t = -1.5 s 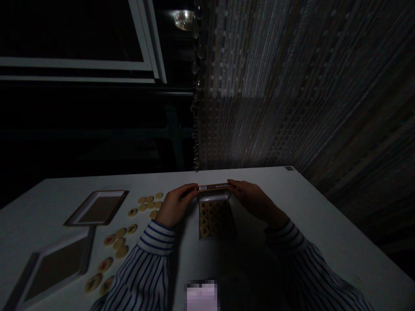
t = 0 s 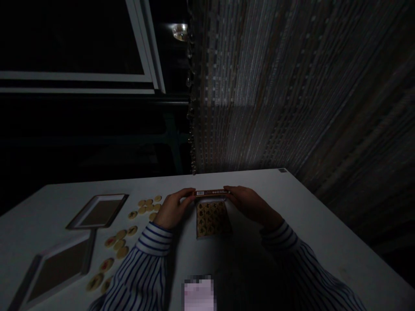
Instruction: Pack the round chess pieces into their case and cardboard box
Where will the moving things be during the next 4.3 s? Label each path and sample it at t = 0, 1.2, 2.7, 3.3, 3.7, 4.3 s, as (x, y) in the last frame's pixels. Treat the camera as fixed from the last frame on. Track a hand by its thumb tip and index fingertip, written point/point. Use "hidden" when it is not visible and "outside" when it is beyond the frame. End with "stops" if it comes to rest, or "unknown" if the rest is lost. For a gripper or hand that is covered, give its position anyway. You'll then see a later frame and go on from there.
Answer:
cardboard chess box with printed lid: (212, 207) (212, 213) stops
left hand: (195, 196)/(196, 190) (194, 207)/(197, 198) (195, 221)/(199, 211) (196, 226)/(201, 216) (196, 228)/(200, 218) (196, 232)/(200, 222)
right hand: (228, 196)/(222, 189) (231, 205)/(224, 198) (233, 218)/(227, 213) (233, 222)/(227, 216) (235, 225)/(228, 217) (235, 228)/(228, 220)

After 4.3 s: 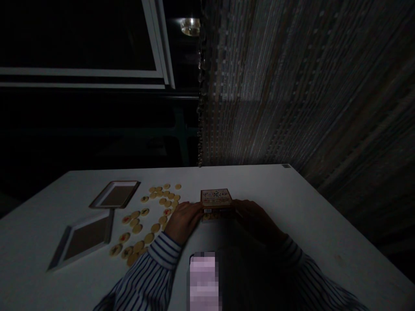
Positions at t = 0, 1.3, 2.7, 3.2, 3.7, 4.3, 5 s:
left hand: (201, 214)/(205, 206) (201, 218)/(205, 210) (201, 221)/(206, 214) (202, 221)/(206, 216) stops
right hand: (237, 213)/(231, 206) (238, 217)/(230, 208) (238, 220)/(229, 211) stops

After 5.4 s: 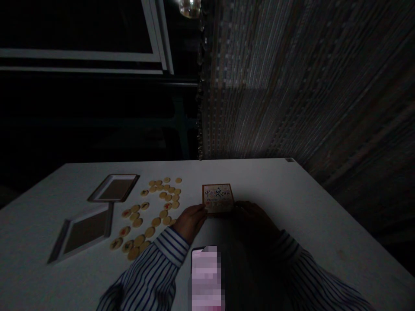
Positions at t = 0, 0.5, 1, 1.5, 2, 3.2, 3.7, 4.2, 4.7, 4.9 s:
left hand: (206, 216)/(208, 211) (211, 207)/(212, 201) (211, 205)/(212, 196) (210, 194)/(211, 187) (208, 195)/(210, 186) (209, 205)/(207, 193) (204, 267)/(206, 218) (206, 213)/(204, 198) (207, 205)/(208, 197) (204, 198)/(205, 194)
right hand: (238, 214)/(232, 208) (234, 215)/(228, 207) (228, 208)/(225, 198) (223, 204)/(220, 191) (214, 196)/(210, 185) (226, 195)/(224, 183) (228, 197)/(227, 185) (228, 200)/(226, 188) (228, 201)/(228, 190) (232, 197)/(229, 193)

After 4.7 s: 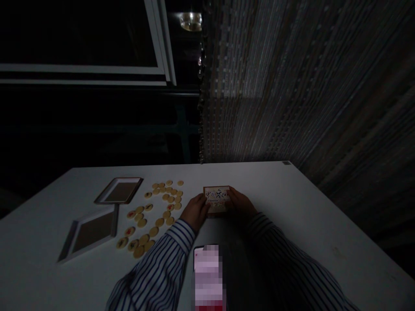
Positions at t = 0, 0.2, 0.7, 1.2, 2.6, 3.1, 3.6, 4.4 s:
cardboard chess box with printed lid: (217, 200) (217, 200) (217, 200) (217, 200) (219, 198) (220, 197) (219, 198) (223, 193)
left hand: (208, 205)/(209, 198) (205, 200)/(206, 196) (205, 195)/(207, 196) (207, 197)/(204, 193) (211, 198)/(208, 192) (210, 193)/(214, 193) (207, 184)/(212, 190) (210, 189)/(213, 191)
right hand: (228, 202)/(227, 192) (231, 198)/(229, 195) (230, 198)/(229, 197) (230, 198)/(229, 197) (233, 190)/(231, 190) (234, 189)/(226, 193) (232, 188)/(226, 194) (235, 188)/(230, 192)

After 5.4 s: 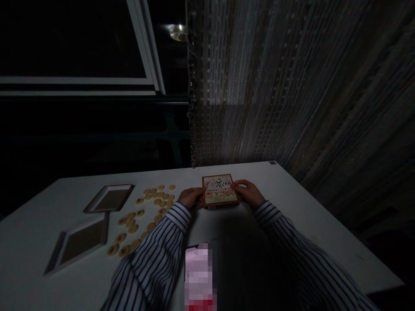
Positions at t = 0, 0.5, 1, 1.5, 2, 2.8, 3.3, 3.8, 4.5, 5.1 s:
cardboard chess box with printed lid: (219, 191) (226, 189) (237, 189) (247, 189) (252, 187) (256, 183) (257, 182) stops
left hand: (208, 188)/(207, 191) (214, 185)/(210, 191) (226, 185)/(222, 190) (236, 186)/(233, 190) (242, 185)/(239, 189) (246, 181)/(244, 184) (245, 179)/(242, 180) (244, 181)/(241, 181) (247, 183)/(244, 184) (255, 189)/(248, 176)
right hand: (231, 185)/(234, 185) (239, 185)/(239, 185) (250, 184)/(249, 185) (260, 185)/(258, 185) (263, 183)/(261, 184) (267, 179)/(265, 180) (267, 178)/(266, 180) (266, 179)/(265, 181) (267, 179)/(265, 179) (260, 181)/(258, 174)

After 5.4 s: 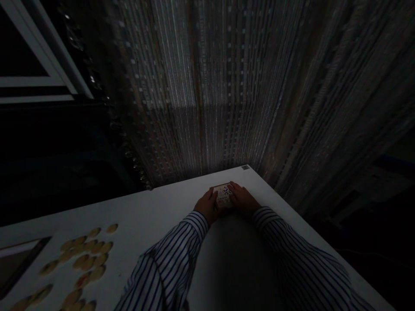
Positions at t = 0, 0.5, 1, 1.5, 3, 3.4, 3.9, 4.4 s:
left hand: (223, 210)/(216, 192) (222, 216)/(217, 194) (221, 216)/(220, 202) stops
right hand: (231, 196)/(227, 186) (230, 195)/(228, 185) (241, 211)/(232, 198) (239, 207)/(232, 196) stops

